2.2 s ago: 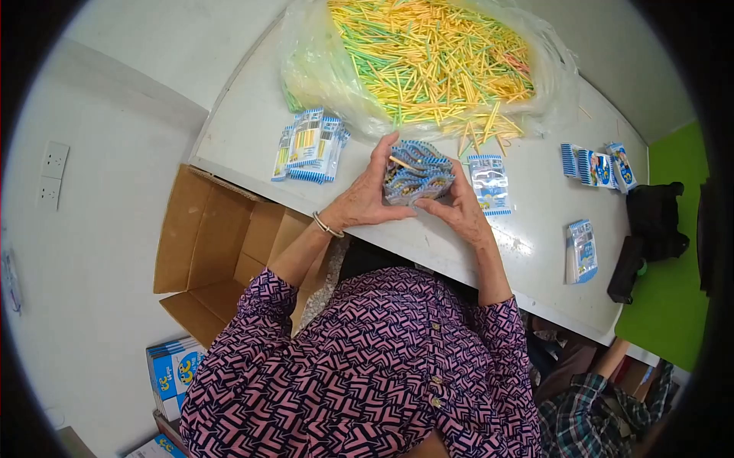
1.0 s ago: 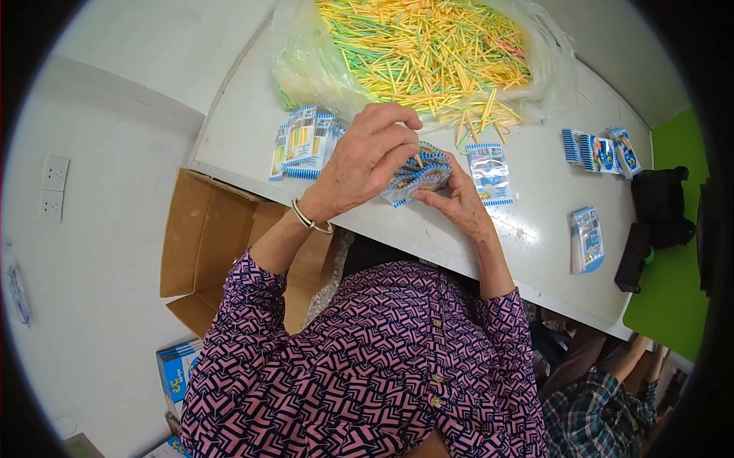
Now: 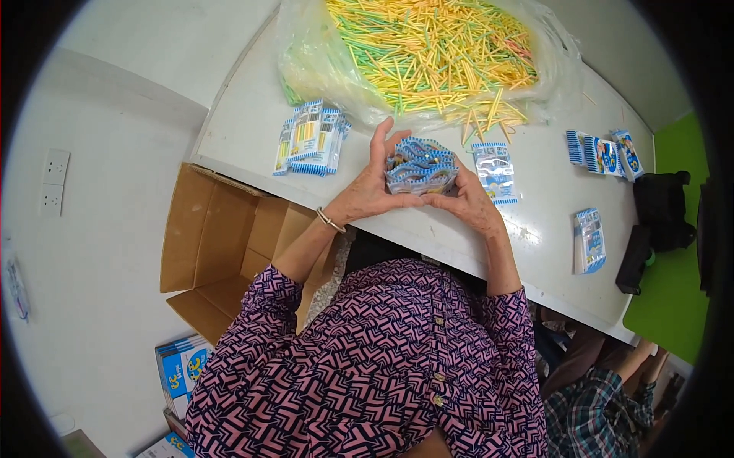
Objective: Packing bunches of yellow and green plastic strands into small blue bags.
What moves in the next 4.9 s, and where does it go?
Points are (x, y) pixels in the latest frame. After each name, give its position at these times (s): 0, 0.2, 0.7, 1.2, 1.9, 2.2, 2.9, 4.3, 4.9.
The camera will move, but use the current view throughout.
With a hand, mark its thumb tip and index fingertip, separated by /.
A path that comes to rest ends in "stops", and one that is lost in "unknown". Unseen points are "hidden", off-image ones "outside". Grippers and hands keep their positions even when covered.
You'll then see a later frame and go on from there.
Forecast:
bunch of filled blue bags: (421, 167) (423, 170) (422, 169) (425, 175) (423, 164) (425, 169) (203, 218) (268, 200) (256, 200)
small filled blue bag: hidden hidden (392, 156) (380, 118) (306, 131) stops
left hand: (419, 204)/(383, 120) (426, 215)/(408, 123) (385, 178)/(386, 146) (365, 130)/(367, 133) (434, 205)/(423, 127) (431, 199)/(435, 137) (201, 210)/(190, 192) (270, 203)/(263, 191) (271, 215)/(270, 202)
right hand: (424, 198)/(428, 159) (423, 202)/(426, 161) (426, 194)/(427, 161) (428, 199)/(427, 165) (418, 200)/(432, 152) (416, 201)/(425, 155) (414, 202)/(418, 161) (311, 253)/(287, 241) (303, 254)/(280, 243)

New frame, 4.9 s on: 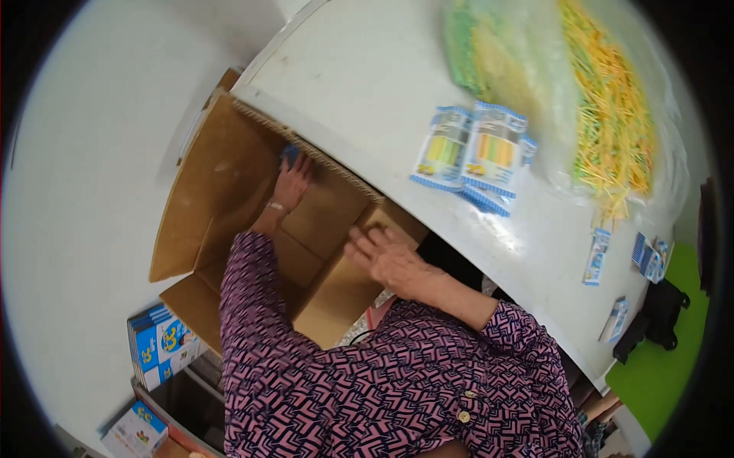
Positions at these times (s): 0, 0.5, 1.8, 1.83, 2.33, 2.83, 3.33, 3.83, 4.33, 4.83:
stack of filled blue bags: (470, 159) (470, 159) (475, 148) (476, 149) (485, 173) (494, 183) (491, 185) (496, 193) (500, 195) (312, 170)
left hand: (309, 180)/(312, 164) (429, 138)/(414, 128) (489, 161)/(448, 92) (488, 162)/(451, 95) (499, 201)/(475, 129) (497, 231)/(485, 137) (488, 232)/(507, 145) (504, 232)/(543, 185) (516, 236)/(542, 190) (331, 161)/(308, 131)
right hand: (378, 265)/(352, 244) (528, 176)/(523, 191) (506, 171)/(507, 172) (503, 171)/(505, 170) (511, 191)/(513, 160) (501, 229)/(524, 166) (489, 232)/(507, 178) (491, 229)/(500, 185) (483, 227)/(497, 181) (502, 226)/(531, 168)

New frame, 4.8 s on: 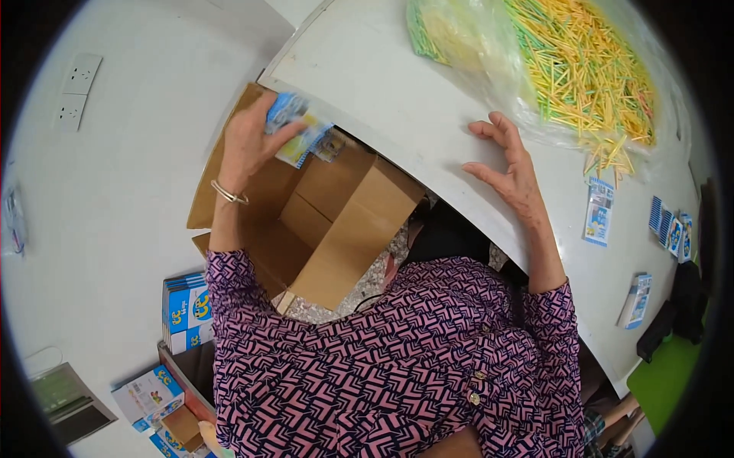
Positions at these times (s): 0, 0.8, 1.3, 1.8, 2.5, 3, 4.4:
stack of filled blue bags: (297, 128) (328, 151) (331, 153) stops
small blue bag: (598, 212) (598, 212) (598, 212) (594, 207) (588, 231) (578, 224) (571, 222)
large clear bag of yellow and green strands: (550, 65) (550, 65) (550, 65) (550, 65) (550, 65) (550, 65) (593, 65)
left hand: (307, 120)/(293, 102) (340, 155)/(330, 147) (328, 157)/(322, 147) (294, 126)/(271, 120) (593, 219)/(599, 208) (590, 199)/(588, 194) (541, 128)/(551, 104)
right hand: (469, 169)/(491, 114) (471, 170)/(488, 119) (459, 167)/(477, 125) (595, 219)/(610, 222) (590, 233)/(598, 223) (586, 220)/(580, 217) (583, 220)/(581, 218)

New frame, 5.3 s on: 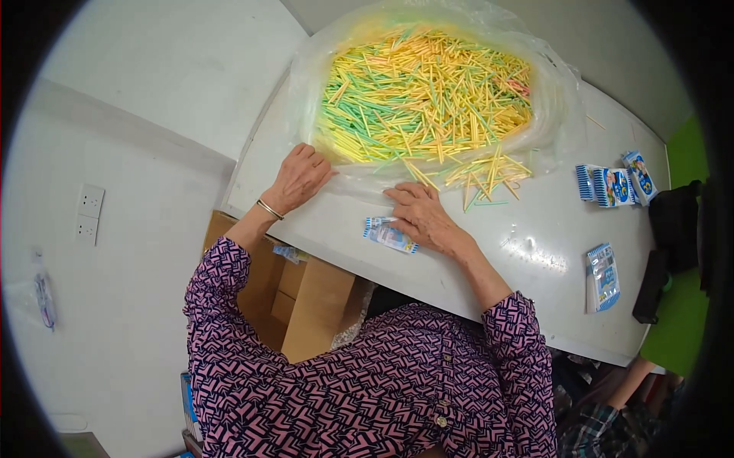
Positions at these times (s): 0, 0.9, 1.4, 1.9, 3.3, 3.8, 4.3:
small blue bag: (390, 235) (390, 235) (390, 235) (418, 164) (517, 177) (469, 184) (462, 194)
bunch of yellow and green strands: hidden hidden (353, 122) (355, 103) (438, 139) (402, 93) (431, 131)
left hand: (332, 172)/(322, 170) (347, 141)/(347, 139) (355, 129)/(351, 122) (360, 80)/(367, 89) (449, 144)/(454, 145) (410, 107)/(400, 105) (430, 106)/(440, 118)
right hand: (396, 226)/(400, 221) (395, 227)/(400, 223) (394, 227)/(400, 222) (425, 169)/(422, 175) (516, 181)/(507, 175) (477, 179)/(472, 180) (471, 190)/(461, 201)

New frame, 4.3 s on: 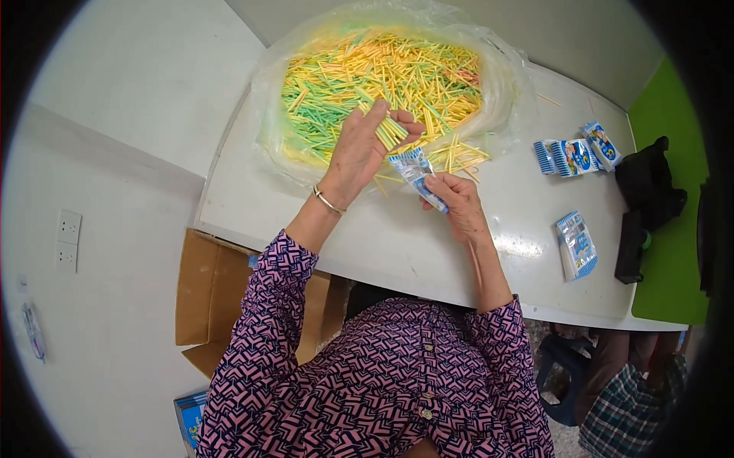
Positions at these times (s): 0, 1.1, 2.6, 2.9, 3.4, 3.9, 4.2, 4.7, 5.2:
small blue bag: (419, 179) (415, 184) (415, 201) (385, 229) (357, 228) stops
small blue bag: hidden hidden hidden hidden (572, 236) (474, 207) (456, 216) (435, 218) (435, 220)
bunch of yellow and green strands: (384, 125) (402, 150) (415, 208) (383, 235) hidden hidden hidden (356, 230) (356, 230)
left hand: (382, 101)/(392, 112) (398, 130)/(417, 141) (416, 185)/(424, 168) (389, 219)/(399, 199) (422, 215)/(429, 191) (467, 202)/(470, 198) (447, 201)/(451, 197) (390, 167)/(391, 147) (362, 127)/(366, 112)
right hand: (430, 177)/(422, 189) (426, 184)/(416, 180) (418, 209)/(409, 204) (440, 235)/(443, 217) (583, 230)/(589, 228) (478, 212)/(489, 190) (465, 211)/(469, 201) (449, 214)/(446, 219) (447, 216)/(446, 219)

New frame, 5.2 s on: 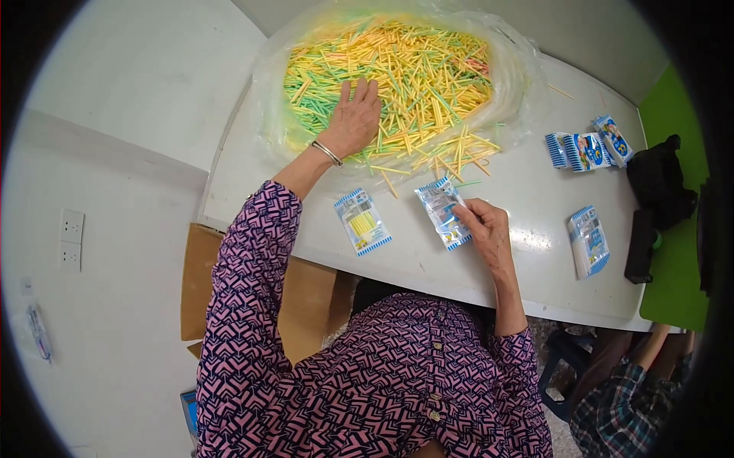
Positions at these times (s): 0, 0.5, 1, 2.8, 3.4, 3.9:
small blue bag: (445, 213) (452, 203) (451, 126) (425, 155) (411, 136) (408, 130)
bunch of yellow and green strands: hidden hidden (372, 95) (396, 96) (398, 102) (408, 134)
left hand: (370, 116)/(373, 101) (357, 104)/(358, 95) (366, 66)/(373, 73) (412, 84)/(430, 111) (386, 86)/(396, 82) (395, 108)/(405, 93)
right hand: (458, 210)/(456, 212) (462, 202)/(458, 207) (456, 131)/(448, 125) (434, 154)/(428, 162) (423, 135)/(413, 133) (420, 126)/(410, 122)

